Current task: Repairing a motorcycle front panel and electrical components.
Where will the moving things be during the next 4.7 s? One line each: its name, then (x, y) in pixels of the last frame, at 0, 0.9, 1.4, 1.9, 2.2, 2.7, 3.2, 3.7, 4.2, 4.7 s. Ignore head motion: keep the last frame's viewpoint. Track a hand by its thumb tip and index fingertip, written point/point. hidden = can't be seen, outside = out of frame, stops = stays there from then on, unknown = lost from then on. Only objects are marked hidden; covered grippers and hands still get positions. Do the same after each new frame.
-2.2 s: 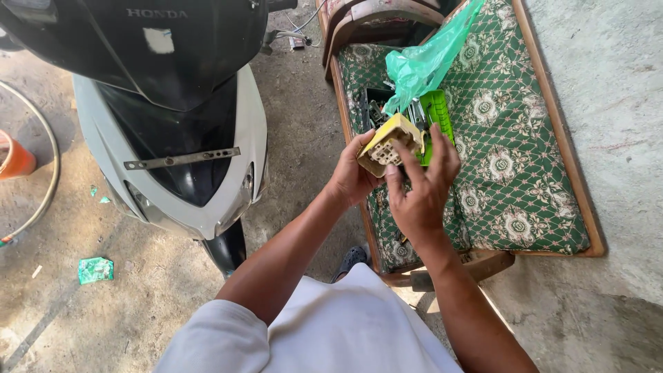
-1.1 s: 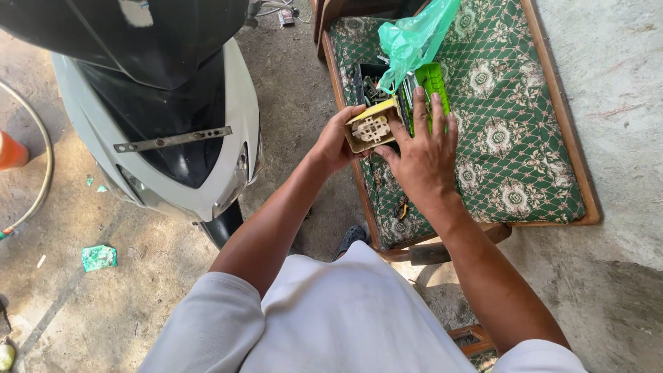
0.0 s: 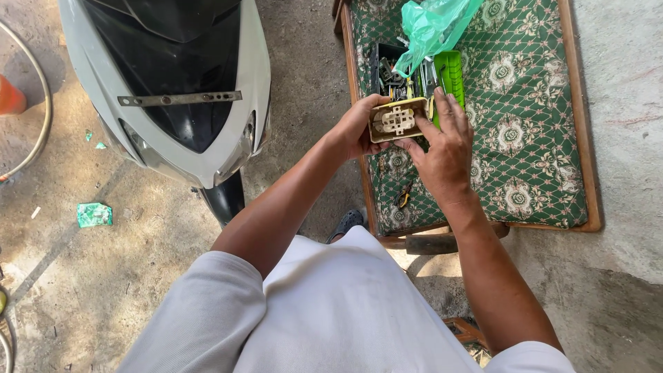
yellowed double power socket housing: (399, 119) (419, 135) (435, 124) (439, 122) (436, 115) (434, 103) (432, 100) (436, 97) (435, 95) (430, 95)
left hand: (386, 97)/(401, 120) (408, 112)/(423, 136) (418, 110)/(435, 123) (420, 101)/(441, 121) (414, 97)/(437, 116) (410, 91)/(437, 106) (408, 83)/(435, 102) (407, 85)/(440, 97) (406, 82)/(435, 93) (402, 82)/(434, 93)
right hand: (400, 143)/(416, 118) (419, 157)/(437, 146) (413, 155)/(436, 134) (442, 131)/(449, 135) (473, 129)/(463, 132) (426, 124)/(431, 117) (505, 117)/(489, 121) (425, 120)/(430, 114) (442, 111)/(445, 115) (451, 116)/(457, 104)

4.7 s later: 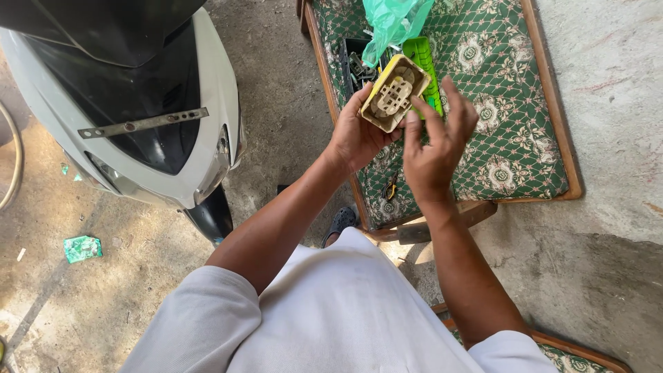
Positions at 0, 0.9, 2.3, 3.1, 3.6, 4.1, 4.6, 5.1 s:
yellowed double power socket housing: (395, 93) (399, 109) (404, 127) (407, 119) (413, 125) (426, 132) (418, 138) (374, 110)
left hand: (365, 83)/(398, 90) (375, 93)/(406, 106) (393, 102)/(412, 110) (397, 119)/(397, 114) (382, 89)/(405, 80) (408, 108)/(417, 85) (412, 121)/(416, 104) (350, 75)/(389, 87)
right hand: (417, 112)/(420, 99) (408, 124)/(427, 104) (401, 132)/(405, 120) (461, 122)/(460, 106) (422, 136)/(430, 102) (453, 122)/(426, 103) (451, 121)/(427, 112) (436, 119)/(435, 118)

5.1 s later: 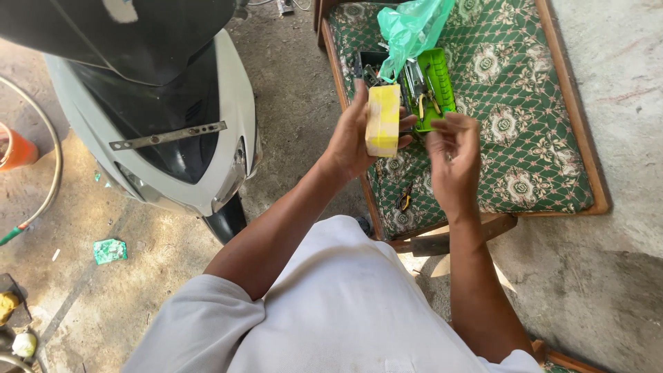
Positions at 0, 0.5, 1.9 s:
yellowed double power socket housing: (383, 120) (386, 134) (388, 145)
left hand: (359, 87)/(398, 98) (368, 95)/(405, 108) (377, 107)/(416, 102)
right hand: (444, 129)/(444, 128) (358, 169)/(416, 92) (358, 179)/(400, 136)

